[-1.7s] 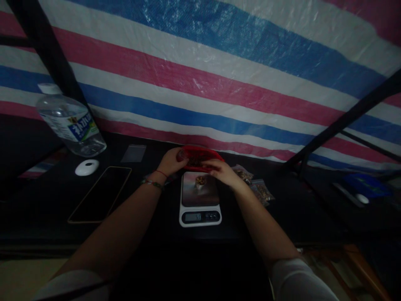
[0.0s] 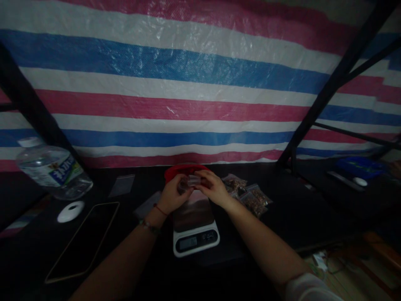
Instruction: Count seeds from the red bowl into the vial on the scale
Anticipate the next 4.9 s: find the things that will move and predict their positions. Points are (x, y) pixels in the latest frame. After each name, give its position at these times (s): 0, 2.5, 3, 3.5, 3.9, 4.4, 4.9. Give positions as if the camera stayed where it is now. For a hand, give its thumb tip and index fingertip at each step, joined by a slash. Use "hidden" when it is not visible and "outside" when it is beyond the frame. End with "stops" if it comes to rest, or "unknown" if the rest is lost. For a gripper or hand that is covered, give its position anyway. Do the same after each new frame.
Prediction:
small clear vial: (194, 180) (187, 201) stops
small clear zip bag of seeds: (182, 186) hidden (156, 181) (157, 179) (158, 175) stops
right hand: (196, 187)/(194, 173) (185, 187)/(180, 187) (188, 181)/(184, 182) (190, 185)/(185, 184) (190, 182)/(186, 183) (191, 181)/(187, 182) (191, 195)/(186, 198)

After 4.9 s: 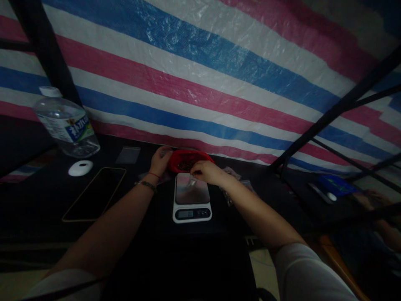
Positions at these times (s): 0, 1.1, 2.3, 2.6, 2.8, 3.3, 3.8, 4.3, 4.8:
right hand: (195, 176)/(190, 177) (199, 176)/(195, 176) (193, 177)/(191, 177) (195, 163)/(190, 163) (196, 169)/(190, 166) (198, 170)/(192, 169) (189, 168)/(185, 162) (189, 167)/(185, 167) (191, 164)/(187, 163)

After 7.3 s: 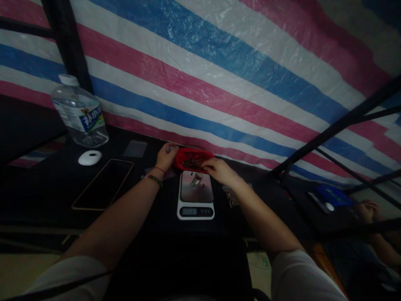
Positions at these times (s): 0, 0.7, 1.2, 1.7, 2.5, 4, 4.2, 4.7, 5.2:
right hand: (204, 170)/(199, 170) (198, 172)/(192, 170) (197, 171)/(194, 171) (202, 172)/(198, 170) (189, 167)/(186, 166) (199, 178)/(195, 179) (200, 178)/(197, 179) (202, 177)/(198, 178) (193, 164)/(188, 163)

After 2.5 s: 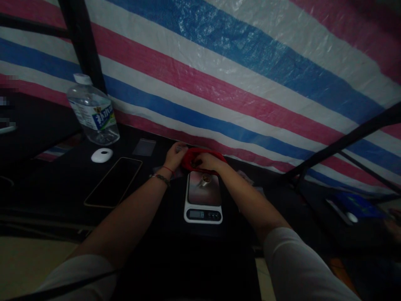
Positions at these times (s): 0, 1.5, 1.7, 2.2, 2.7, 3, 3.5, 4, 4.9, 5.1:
right hand: (197, 167)/(194, 166) (207, 180)/(203, 180) (208, 180)/(206, 181) (210, 178)/(206, 180) (201, 165)/(196, 163) (198, 167)/(194, 165) (201, 167)/(197, 166) (204, 169)/(198, 165) (206, 166)/(202, 165) (207, 165)/(202, 163)

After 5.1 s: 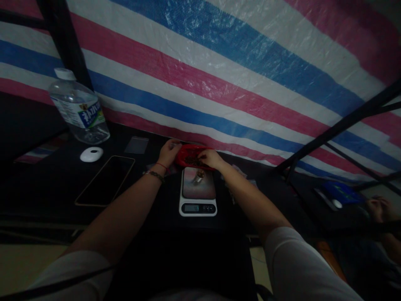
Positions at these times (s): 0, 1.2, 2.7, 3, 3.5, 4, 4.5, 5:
small clear vial: (199, 176) (199, 176) (211, 163) (202, 177) stops
small clear zip bag of seeds: (172, 145) (176, 148) (197, 161) (193, 161) (184, 161) (194, 155) (202, 163) (202, 161)
left hand: (181, 146)/(179, 143) (184, 149)/(182, 144) (202, 166)/(204, 154) unknown
right hand: (201, 161)/(196, 159) (206, 174)/(204, 165) (211, 171)/(215, 153) (201, 183)/(198, 170) (192, 159)/(189, 152) (201, 154)/(199, 151) (207, 160)/(205, 160) (209, 160)/(208, 160)

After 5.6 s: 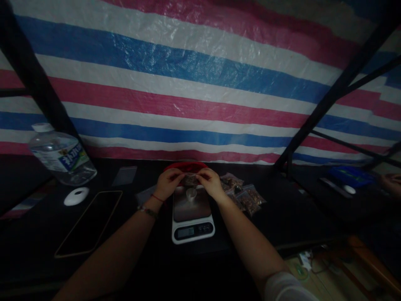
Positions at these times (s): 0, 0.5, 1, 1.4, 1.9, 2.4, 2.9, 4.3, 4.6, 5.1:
small clear zip bag of seeds: (190, 181) (190, 182) (191, 183) (191, 183) (191, 183) (191, 180) (189, 180) (224, 179) (243, 199) (251, 189)
empty clear zip bag: (146, 196) (146, 196) (146, 196) (146, 196) (146, 196) (146, 196) (146, 196) hidden hidden (158, 191)
left hand: (184, 175)/(184, 176) (187, 177)/(187, 179) (188, 179)/(189, 180) (189, 179)/(190, 179) (190, 180)/(190, 180) (184, 175)/(184, 176) (185, 173)/(184, 171) (191, 171)/(190, 166) (176, 190)/(175, 186) (159, 200)/(155, 193)
right hand: (197, 176)/(196, 177) (195, 177)/(195, 178) (194, 178)/(193, 179) (193, 179)/(192, 180) (193, 180)/(191, 181) (198, 174)/(197, 176) (194, 178)/(193, 173) (220, 185)/(218, 175) (248, 193)/(241, 193) (252, 188)/(253, 185)

